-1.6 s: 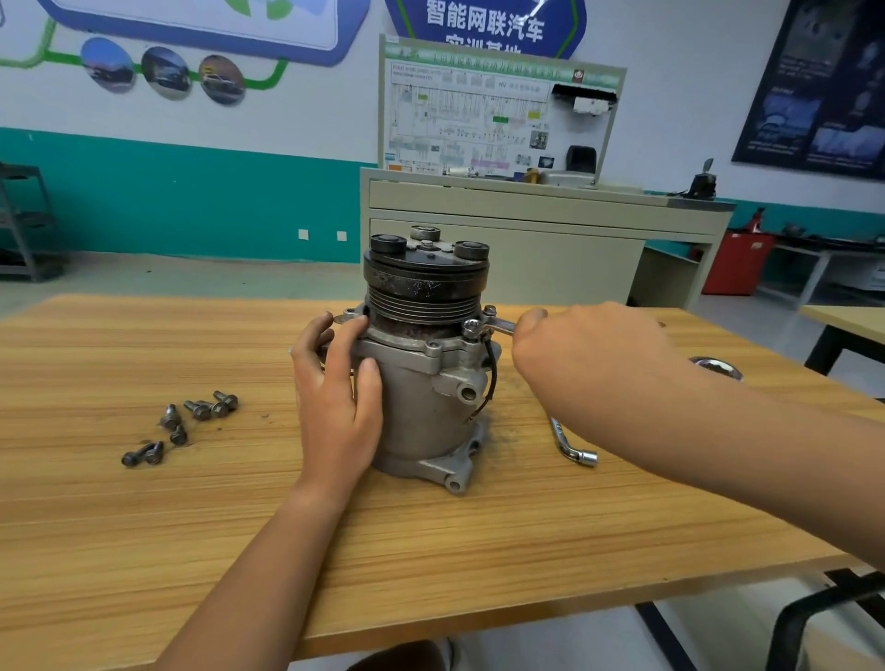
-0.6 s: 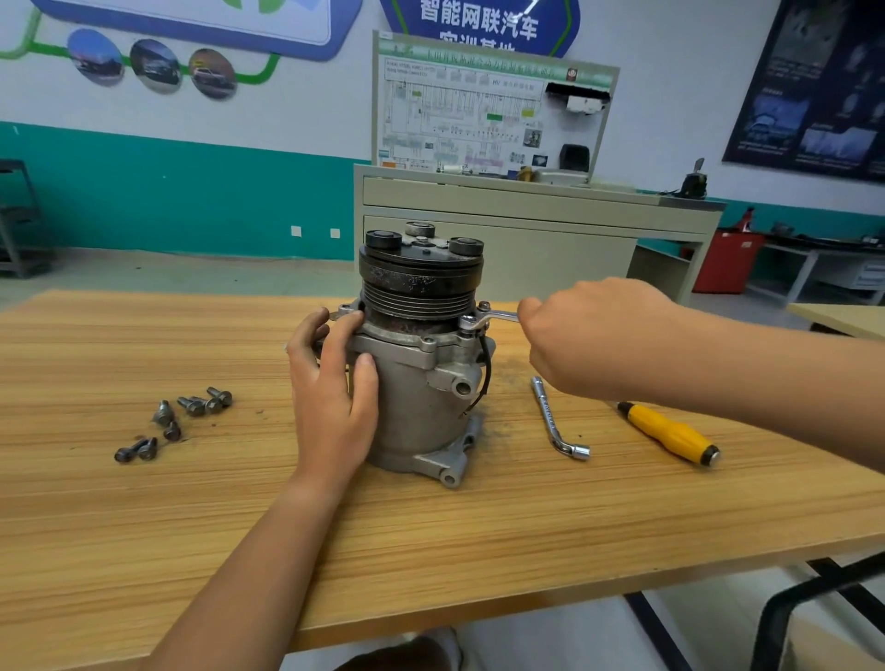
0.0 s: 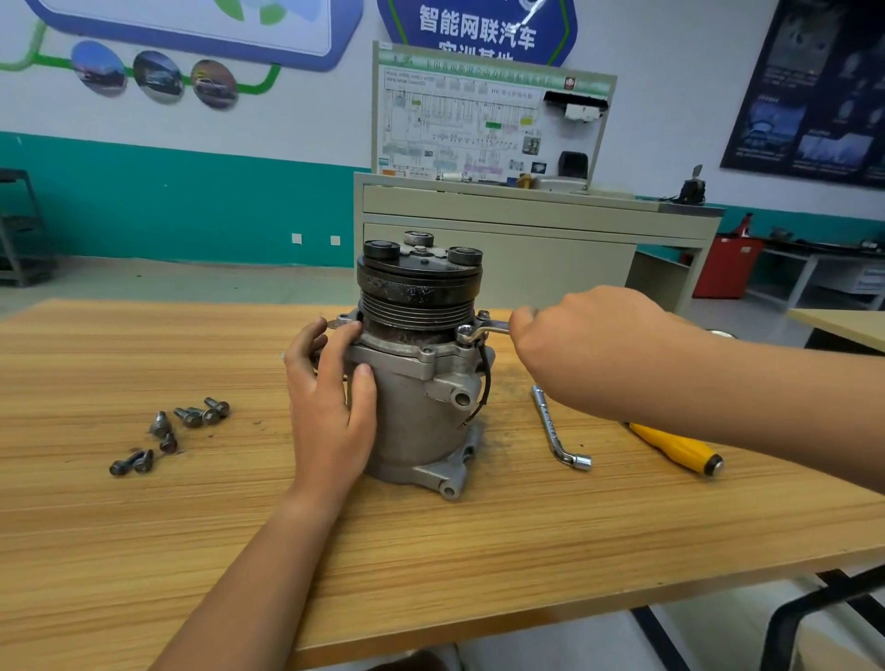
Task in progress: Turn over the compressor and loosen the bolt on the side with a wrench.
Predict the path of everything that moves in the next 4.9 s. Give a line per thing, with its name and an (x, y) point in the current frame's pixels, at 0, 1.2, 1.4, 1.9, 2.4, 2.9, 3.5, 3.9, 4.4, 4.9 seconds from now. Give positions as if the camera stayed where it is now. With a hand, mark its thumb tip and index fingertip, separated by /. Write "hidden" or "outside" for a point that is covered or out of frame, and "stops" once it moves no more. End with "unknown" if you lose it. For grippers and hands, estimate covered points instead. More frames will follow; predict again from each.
silver offset ring wrench: (502, 327) (502, 317) (501, 324) (492, 328) (496, 330) (501, 326) (506, 318) (485, 304) (527, 321) (506, 332)
right hand: (543, 335)/(530, 331) (561, 308)/(546, 313) (553, 332)/(541, 337) (541, 344)/(527, 347) (554, 336)/(521, 320) (555, 331)/(539, 331) (555, 310)/(531, 305) (508, 292)/(491, 277) (558, 332)/(548, 323) (529, 346)/(539, 345)

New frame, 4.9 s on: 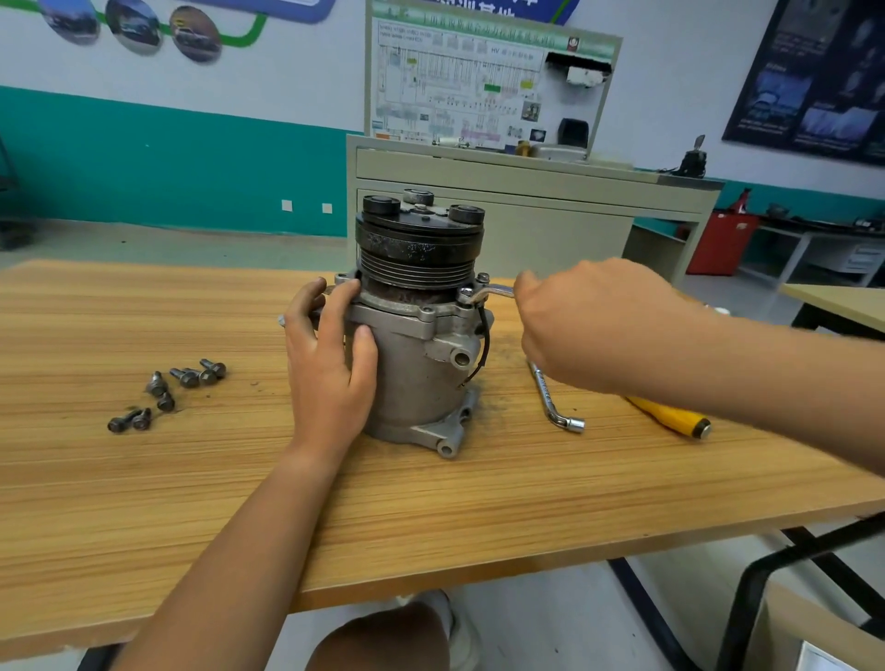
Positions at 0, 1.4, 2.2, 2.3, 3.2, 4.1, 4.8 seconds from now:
silver offset ring wrench: (507, 292) (502, 285) (561, 187) (552, 251) (524, 282) (527, 299) (486, 269)
right hand: (530, 306)/(540, 305) (543, 297)/(537, 308) (543, 215)/(541, 206) (547, 254)/(554, 257) (550, 285)/(552, 284) (558, 311)/(524, 283) (517, 261)/(499, 258)

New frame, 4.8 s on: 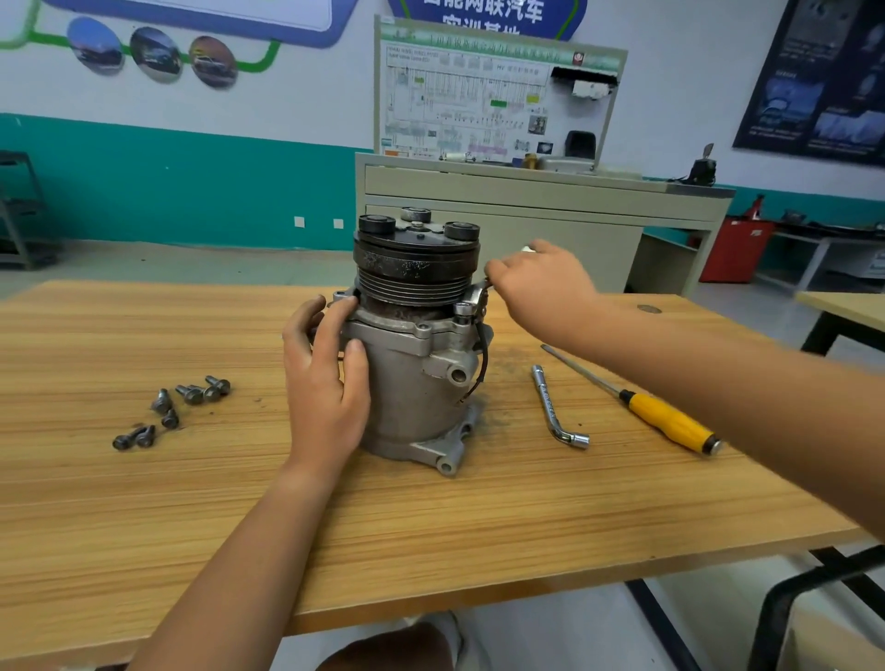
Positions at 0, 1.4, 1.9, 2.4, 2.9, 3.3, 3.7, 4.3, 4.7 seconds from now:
silver offset ring wrench: (485, 284) (483, 283) (535, 298) (493, 303) (481, 281) (536, 307) (503, 308) (486, 286) (537, 293)
right hand: (516, 275)/(498, 273) (514, 271)/(497, 272) (569, 306)/(537, 281) (536, 314)/(538, 316) (504, 273)/(481, 261) (578, 328)/(544, 286) (549, 325)/(532, 318) (505, 277)/(487, 271) (583, 319)/(549, 294)

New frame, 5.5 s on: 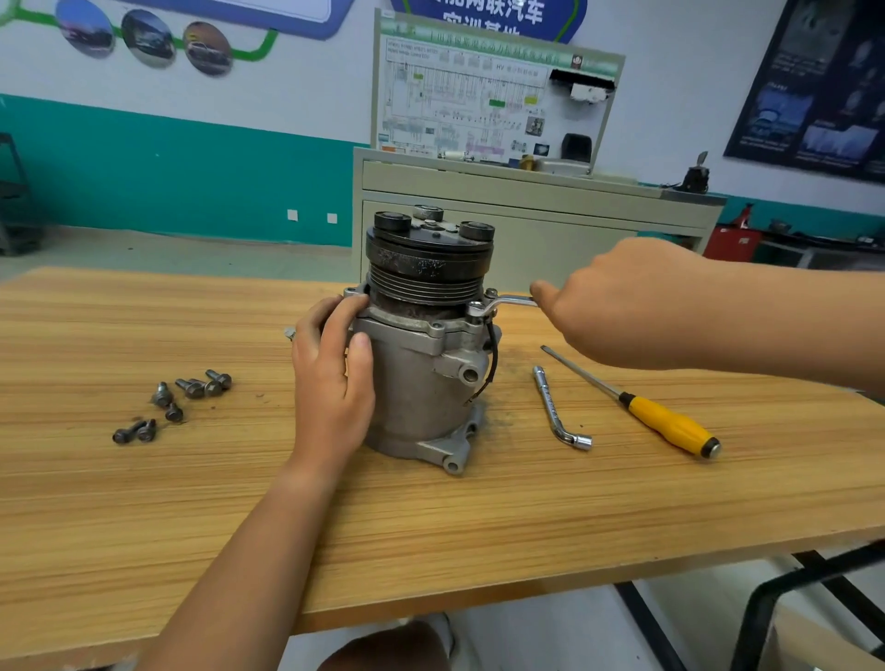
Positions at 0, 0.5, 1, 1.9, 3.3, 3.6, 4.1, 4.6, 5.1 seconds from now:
silver offset ring wrench: (526, 300) (490, 285) (534, 312) (489, 284) (516, 303) (519, 298) (509, 271) (536, 310) (517, 299)
right hand: (571, 302)/(539, 292) (516, 280)/(487, 258) (585, 327)/(543, 299) (521, 267)/(502, 265) (576, 308)/(535, 285) (551, 297)/(536, 287) (531, 261)/(525, 250) (584, 314)/(558, 307) (570, 302)/(524, 290)

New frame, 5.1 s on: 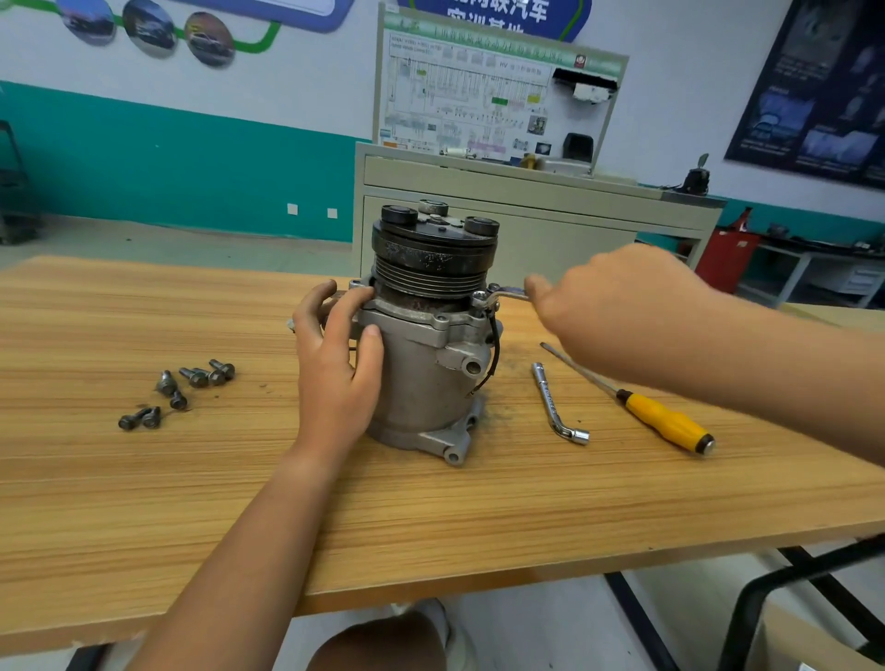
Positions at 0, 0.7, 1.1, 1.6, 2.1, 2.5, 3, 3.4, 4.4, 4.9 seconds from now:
gray metal compressor with black pulley: (427, 333) (430, 331) (430, 333) (428, 334) (428, 334) (437, 330) (444, 337) (434, 334) (451, 338) (463, 338)
silver offset ring wrench: (520, 293) (503, 276) (556, 291) (516, 297) (499, 279) (565, 279) (515, 321) (516, 341) (527, 373) (528, 382)
small dark metal bolt: (480, 300) (480, 300) (480, 300) (480, 300) (480, 300) (480, 300) (301, 339) (145, 374) (128, 410) (132, 410)
left hand: (371, 325)/(374, 288) (371, 325)/(378, 288) (373, 326)/(377, 289) (372, 326)/(376, 287) (372, 326)/(371, 289) (422, 305)/(423, 273) (469, 279)/(489, 271) (147, 397)/(147, 370) (122, 402)/(108, 399) (425, 336)/(357, 284)
right hand: (572, 297)/(527, 285) (517, 271)/(516, 269) (566, 303)/(550, 286) (556, 307)/(527, 264) (540, 279)/(523, 266) (553, 285)/(542, 303) (497, 319)/(495, 338) (493, 325)/(491, 336) (497, 344)/(493, 356) (494, 364)/(483, 370)

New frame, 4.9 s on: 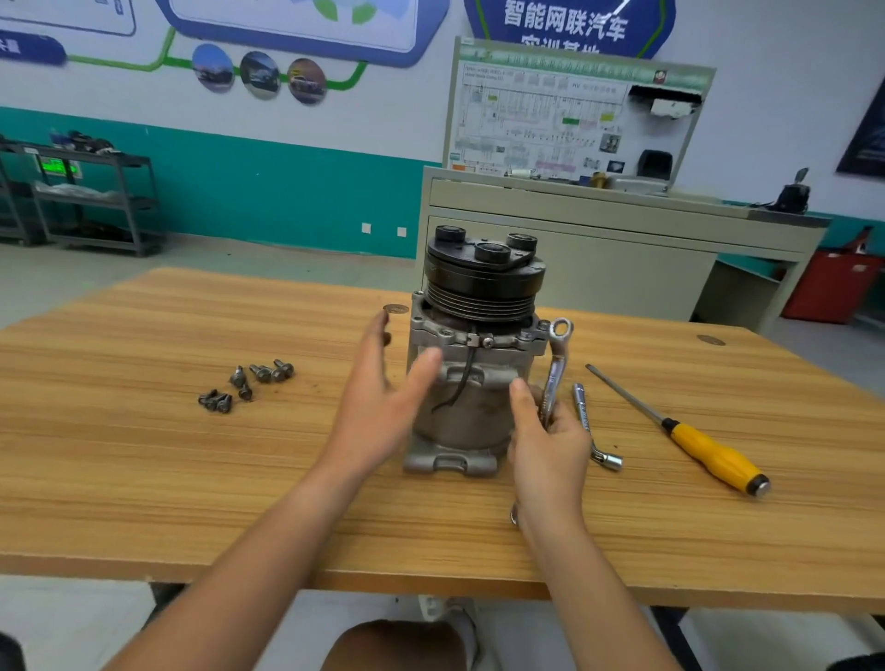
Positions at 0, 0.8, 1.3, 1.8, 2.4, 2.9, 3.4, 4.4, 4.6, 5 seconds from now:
gray metal compressor with black pulley: (474, 351) (462, 340) stops
silver offset ring wrench: (549, 400) (538, 379) (575, 359) (553, 329) (539, 326) (558, 308) (630, 251) (574, 296) (555, 282) (654, 239)
left hand: (444, 348)/(394, 299) (398, 327)/(400, 315) (400, 345)/(394, 327) (396, 347)/(392, 327) (397, 347)/(392, 323) (401, 345)/(385, 317) (401, 346)/(386, 320) (397, 345)/(389, 328) (396, 344)/(390, 327) (399, 347)/(388, 320)
right hand: (515, 379)/(505, 385) (515, 387)/(492, 400) (582, 375)/(565, 312) (595, 351)/(561, 280) (583, 350)/(551, 298) (581, 302)/(556, 292) (618, 265)/(611, 254) (607, 296)/(597, 293) (574, 277)/(556, 271) (631, 238)/(624, 232)

